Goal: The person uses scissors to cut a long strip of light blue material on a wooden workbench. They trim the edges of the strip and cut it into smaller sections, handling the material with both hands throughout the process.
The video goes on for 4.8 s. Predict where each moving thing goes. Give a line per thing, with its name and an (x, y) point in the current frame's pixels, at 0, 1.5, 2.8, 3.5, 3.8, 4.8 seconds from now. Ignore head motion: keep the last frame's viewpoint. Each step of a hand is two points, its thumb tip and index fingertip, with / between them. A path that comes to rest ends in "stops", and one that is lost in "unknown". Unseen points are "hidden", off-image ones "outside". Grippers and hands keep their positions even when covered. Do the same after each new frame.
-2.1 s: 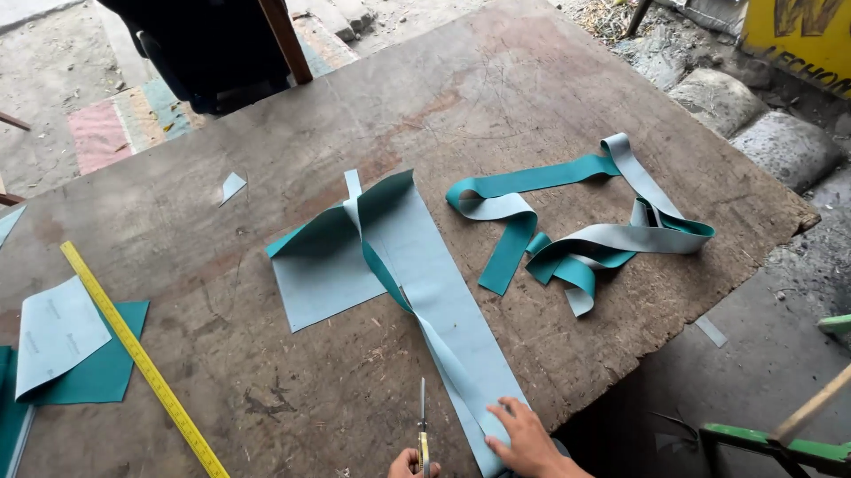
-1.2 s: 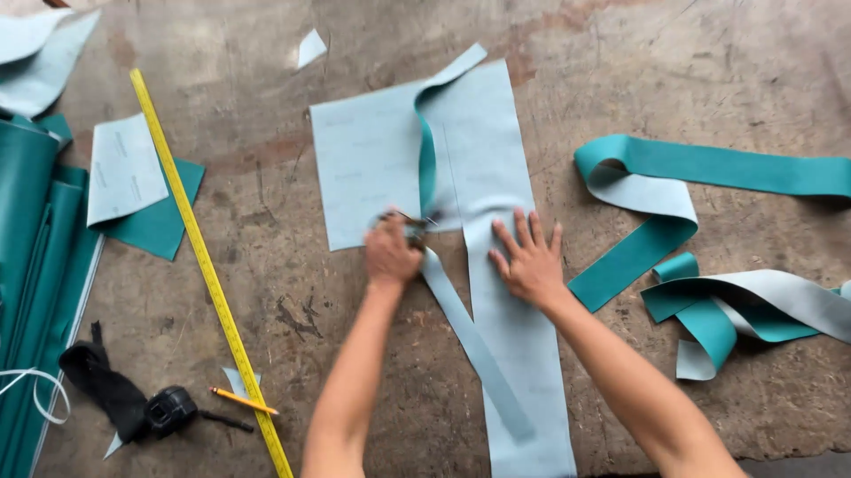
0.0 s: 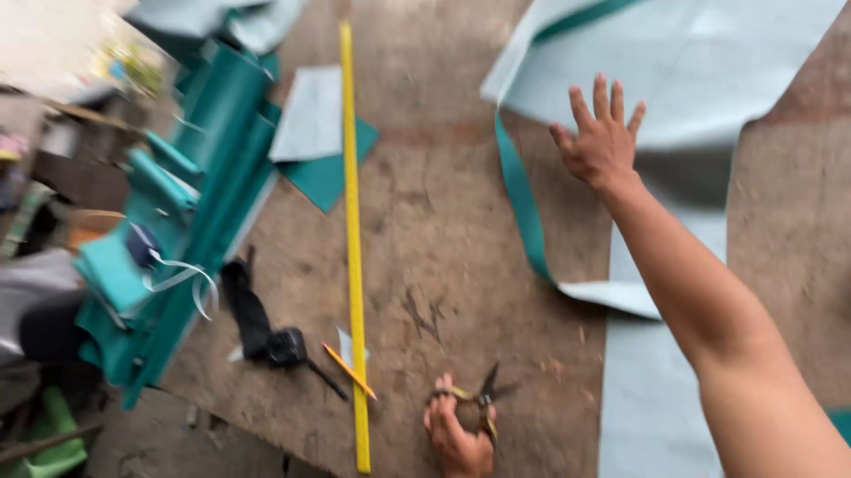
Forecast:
gold-handled scissors: (476, 402) (562, 427) outside outside outside outside
wide light blue material strip: (672, 239) (612, 465) (588, 457) (602, 428) (602, 415) (657, 364)
narrow teal and light blue strip: (519, 193) hidden (486, 178) stops
left hand: (488, 405)/(453, 391) (567, 454)/(545, 438) outside outside outside outside
right hand: (556, 128)/(575, 89) outside outside outside outside outside

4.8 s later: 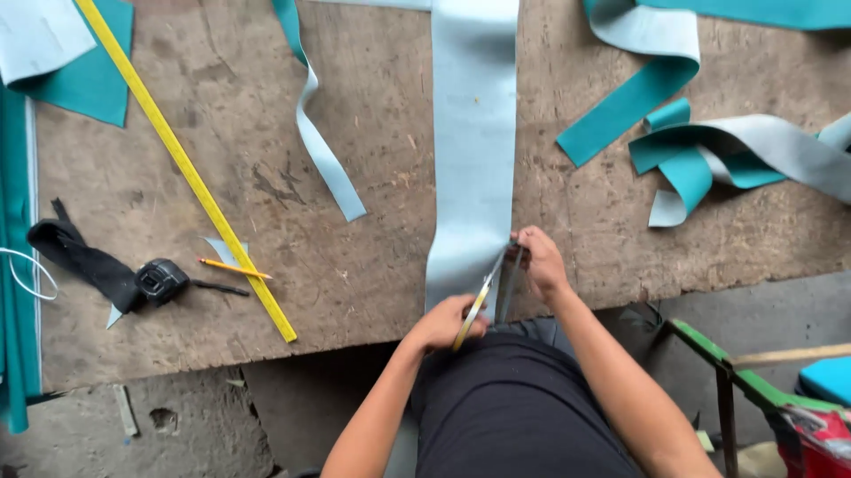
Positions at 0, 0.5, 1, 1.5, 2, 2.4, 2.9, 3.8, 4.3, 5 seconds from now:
gold-handled scissors: (479, 300) (453, 308) (449, 242) (472, 179) (474, 171) (477, 161) (477, 152) (478, 142) (480, 131) (481, 115)
wide light blue material strip: (475, 153) (468, 134) (512, 160) stops
left hand: (485, 328)/(486, 310) (439, 347)/(433, 328) (462, 280)/(451, 262) (481, 208)/(478, 205) (485, 196)/(481, 200) (486, 186)/(482, 190) (481, 179)/(474, 184) (492, 169)/(482, 169) (488, 158)/(482, 158) (492, 149)/(489, 149)
right hand: (521, 236)/(519, 243) (500, 192)/(509, 153) (505, 254)/(515, 227) (487, 122)/(507, 92) (490, 122)/(511, 92) (489, 122)/(513, 93) (491, 121)/(514, 91) (505, 72)/(516, 39) stops

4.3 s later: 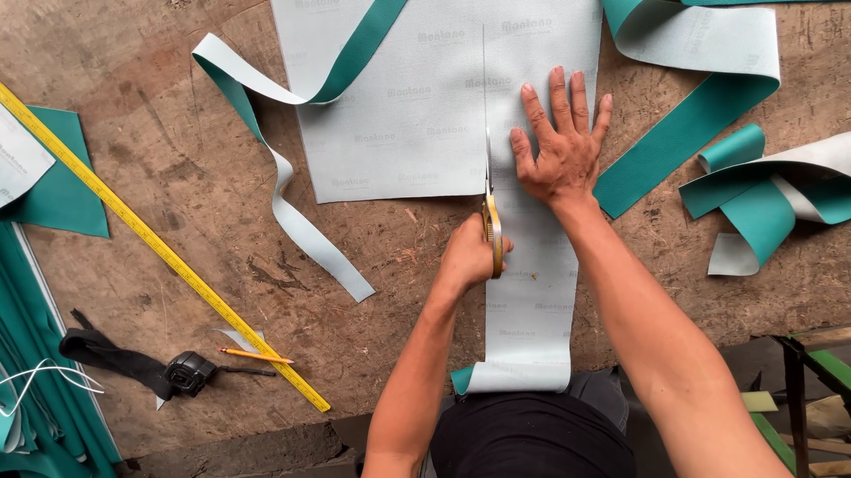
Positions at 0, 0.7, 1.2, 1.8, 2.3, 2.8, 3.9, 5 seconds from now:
gold-handled scissors: (491, 208) (490, 191) (492, 178) (487, 171) (494, 157) (494, 142) (495, 121) (492, 90)
left hand: (504, 244)/(497, 239) (507, 232)/(504, 229) (511, 223)/(510, 230) (527, 200)/(499, 199) (508, 202)/(508, 198) (517, 186)/(506, 185) (519, 165)/(506, 162) (509, 147)/(508, 127)
right hand: (514, 131)/(523, 87) (513, 131)/(527, 86) (510, 131)/(526, 86) (516, 106)/(537, 58) (509, 76)/(517, 29) (507, 79)/(519, 28) (517, 75)/(526, 27) (520, 69)/(537, 18)

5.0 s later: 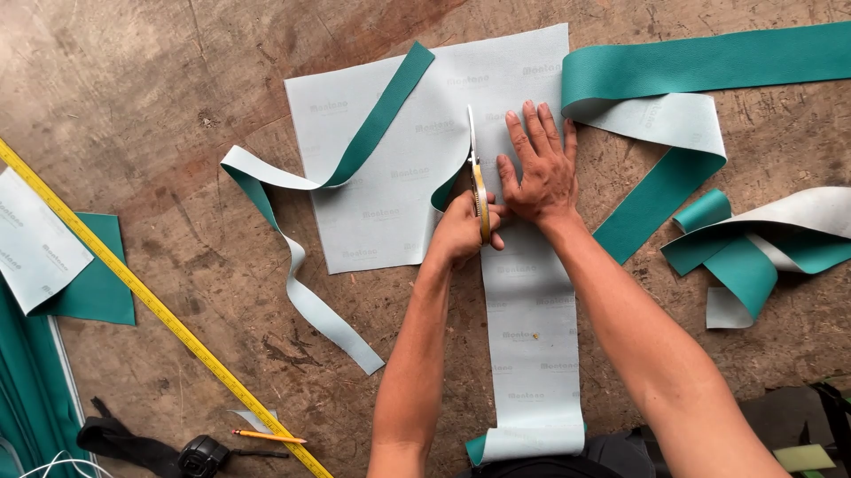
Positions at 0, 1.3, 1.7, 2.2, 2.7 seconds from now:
gold-handled scissors: (476, 173) (474, 140) (472, 133) (472, 125) (471, 115)
left hand: (496, 221)/(494, 201) (496, 190)/(493, 170) (494, 182)/(493, 164) (491, 173)/(491, 154) (495, 158)/(492, 145)
right hand: (498, 155)/(507, 115) (512, 149)/(515, 111) stops

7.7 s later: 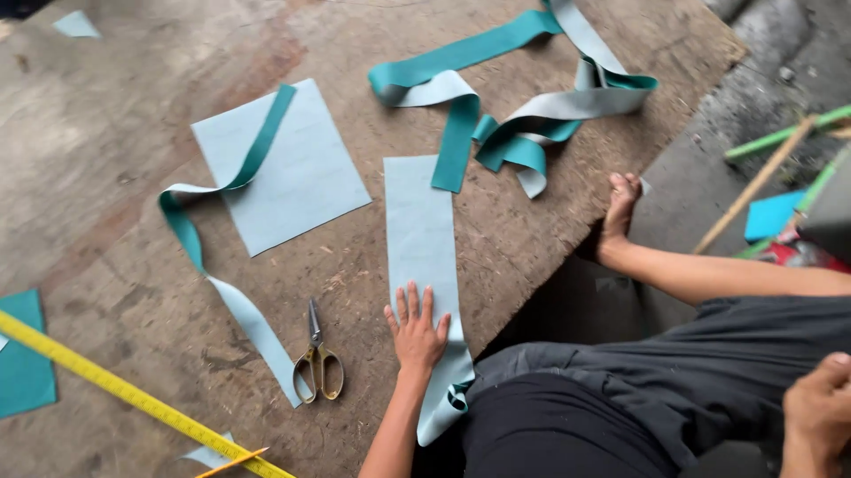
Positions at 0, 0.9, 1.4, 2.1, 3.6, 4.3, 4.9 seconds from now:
gold-handled scissors: (316, 356) (316, 356) (319, 347) (407, 325) (415, 315) (386, 333) (321, 312)
wide light blue material strip: (424, 279) (438, 309) (441, 318) (440, 313) (437, 320) (432, 325) (411, 313)
left hand: (448, 317)/(428, 288) (388, 362)/(376, 352) (339, 364)/(315, 366) (435, 348)/(415, 347) (428, 347)/(415, 328) (413, 339)/(395, 327) (364, 298)/(342, 295)

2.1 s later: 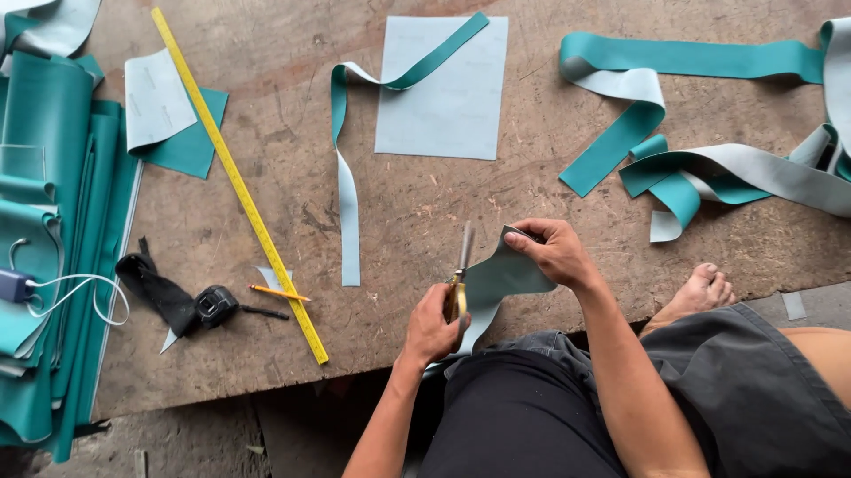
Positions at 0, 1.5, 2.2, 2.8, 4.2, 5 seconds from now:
gold-handled scissors: (459, 279) (470, 275) (438, 275) (398, 225) (426, 257) (446, 254)
wide light blue material strip: (492, 285) (485, 289) (479, 291) (467, 271) (464, 304) (466, 301)
left hand: (470, 312)/(454, 300) (465, 307)/(464, 286) (457, 293)/(449, 274) (437, 234)/(421, 222) (398, 296)/(388, 270) (408, 287)/(412, 266)
right hand: (507, 236)/(503, 234) (489, 241)/(485, 237) (502, 235)/(497, 232) (507, 224)/(505, 202) (481, 231)/(480, 238) (481, 229)/(484, 239)

